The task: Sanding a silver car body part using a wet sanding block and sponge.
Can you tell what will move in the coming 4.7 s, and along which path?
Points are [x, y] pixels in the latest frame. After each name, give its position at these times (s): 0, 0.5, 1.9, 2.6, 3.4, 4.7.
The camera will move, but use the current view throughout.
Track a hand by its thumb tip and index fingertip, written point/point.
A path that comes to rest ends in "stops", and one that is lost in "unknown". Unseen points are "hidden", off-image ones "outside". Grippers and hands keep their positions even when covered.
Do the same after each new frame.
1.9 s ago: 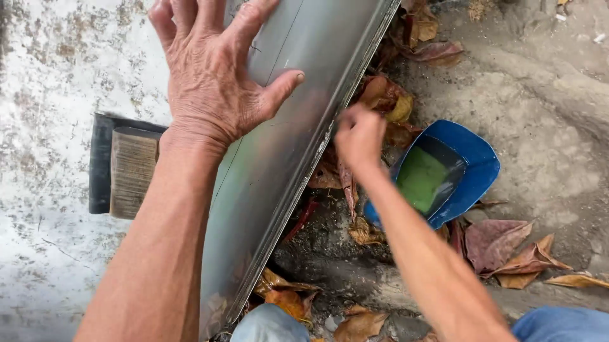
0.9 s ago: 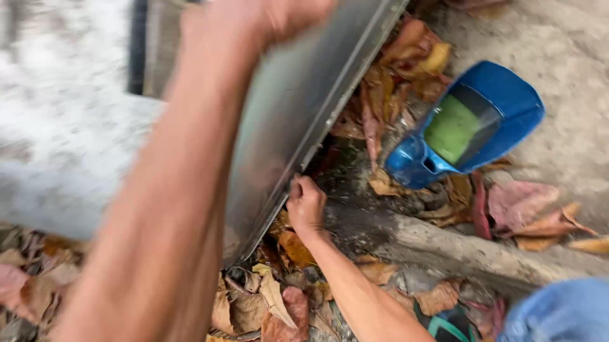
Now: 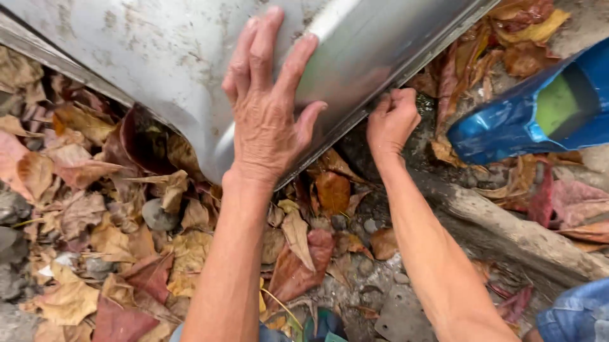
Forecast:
left hand: [322, 102]/[314, 42] [325, 99]/[317, 42] [325, 106]/[316, 49] [339, 99]/[323, 47] [336, 91]/[317, 38] [388, 11]/outside
right hand: [384, 108]/[382, 109] [356, 137]/[354, 137] [354, 136]/[351, 134] [333, 156]/[331, 154] [360, 124]/[355, 125] [367, 124]/[362, 123]

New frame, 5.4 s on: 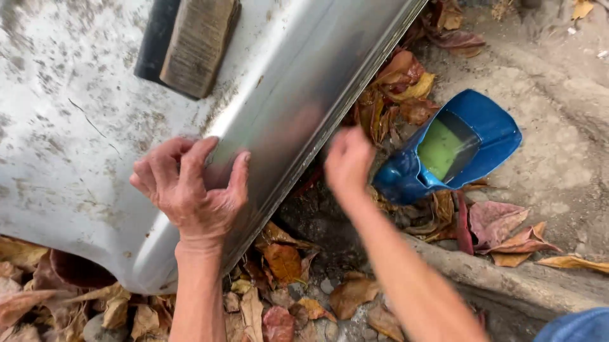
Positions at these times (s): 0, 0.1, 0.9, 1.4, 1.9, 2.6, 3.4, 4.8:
left hand: [243, 145]/[215, 137] [245, 140]/[216, 132] outside outside outside [370, 11]/outside [368, 1]/outside outside
right hand: [343, 136]/[339, 135] [386, 70]/[380, 59] [324, 133]/[320, 136] [352, 80]/[356, 82] [405, 25]/[407, 22] [380, 72]/[372, 68] outside [303, 161]/[301, 163]

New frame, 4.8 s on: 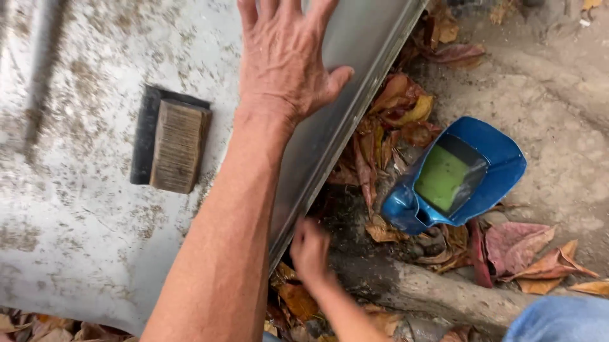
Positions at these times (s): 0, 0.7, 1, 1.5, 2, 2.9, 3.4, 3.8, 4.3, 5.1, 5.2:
green sponge: [442, 178] [442, 178] [442, 178] [405, 198] [439, 21] [286, 255] [440, 167] [424, 170] [326, 33] [282, 232] [274, 244]
small folded piece of gray sandpaper: hidden [359, 64] [379, 99] [329, 134] [340, 119] [334, 126] [330, 153] [327, 168] [299, 104] [215, 258] [213, 262]
left hand: [339, 64]/outside [351, 91]/[354, 60] [361, 112]/[359, 109] [317, 143]/[309, 138] [325, 128]/[320, 127] [319, 133]/[314, 129] [314, 186]/[317, 181] [333, 174]/[333, 166] [296, 93]/[303, 77] [218, 265]/[219, 263] [214, 272]/[214, 267]
right hand: [300, 229]/[299, 231] [363, 69]/[363, 83] [386, 99]/[398, 124] [420, 204]/[420, 202] [443, 36]/outside [297, 282]/[290, 276] [451, 179]/[444, 169] [431, 172]/[422, 165] [327, 34]/[329, 31] [293, 232]/[286, 222] [285, 248]/[279, 238]

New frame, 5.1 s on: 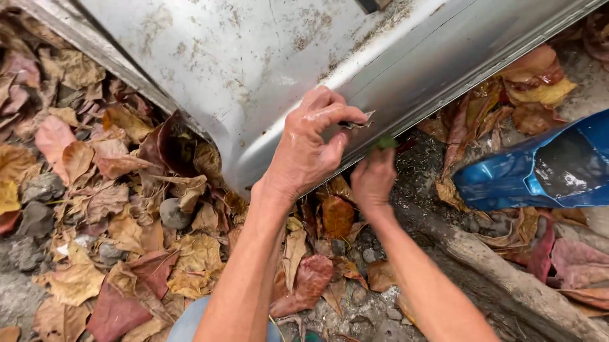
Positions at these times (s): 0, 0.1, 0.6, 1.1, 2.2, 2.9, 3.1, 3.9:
green sponge: [384, 143] [367, 151] [478, 148] outside hidden [488, 180] hidden hidden
small folded piece of gray sandpaper: [359, 121] [355, 123] [340, 131] [366, 132] [363, 199] hidden hidden hidden
left hand: [350, 131]/[366, 125] [345, 135]/[359, 126] [333, 141]/[342, 136] [350, 146]/[357, 134] [349, 205]/[351, 204] [257, 155]/[206, 91] [237, 152]/[215, 92] [227, 136]/[224, 93]
right hand: [368, 157]/[366, 146] [352, 168]/[349, 157] [297, 207]/[301, 202] outside [417, 190]/[407, 165] [312, 177]/[292, 177] [305, 184]/[299, 173] [299, 191]/[280, 194]

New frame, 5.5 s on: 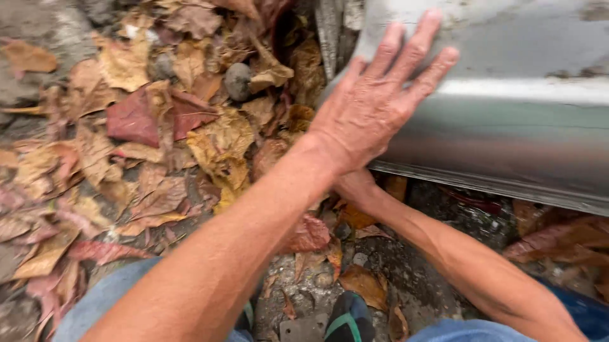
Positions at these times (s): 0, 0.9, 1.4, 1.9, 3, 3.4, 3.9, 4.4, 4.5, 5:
small folded piece of gray sandpaper: hidden hidden hidden hidden hidden [544, 212] [511, 197] hidden hidden hidden
left hand: [390, 84]/[452, 46] [373, 82]/[433, 45] [386, 79]/[449, 41] [385, 84]/[438, 45] [400, 128]/[468, 62] [410, 129]/[476, 63] [448, 147]/[485, 96] [459, 152]/[502, 97] [456, 150]/[501, 96] [462, 148]/[512, 99]
right hand: [363, 185]/[362, 178] [377, 171]/[369, 167] [350, 182]/[344, 174] [336, 175]/[331, 166] [467, 203]/[453, 194] [576, 228]/[551, 209] [546, 207]/[525, 195] [485, 206]/[470, 189] [524, 211]/[501, 194] [461, 203]/[459, 191]

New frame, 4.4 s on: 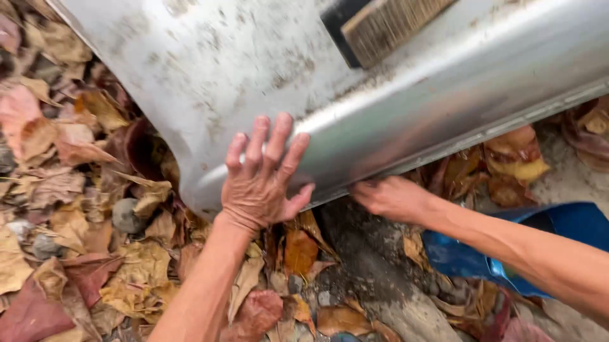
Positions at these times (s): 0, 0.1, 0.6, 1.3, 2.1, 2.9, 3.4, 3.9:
small folded piece of gray sandpaper: hidden hidden hidden [508, 136] [366, 183] hidden hidden hidden
left hand: [311, 178]/[301, 130] [310, 175]/[301, 129] [312, 171]/[309, 127] [318, 181]/[309, 135] [312, 172]/[308, 130] [303, 171]/[311, 129] [300, 180]/[305, 143] [405, 168]/[445, 148]
right hand: [378, 189]/[361, 183] [408, 174]/[385, 171] [364, 196]/[358, 186] [545, 143]/[514, 129] [393, 186]/[372, 178] [286, 219]/[260, 217] [253, 247]/[249, 235] [387, 218]/[387, 217]

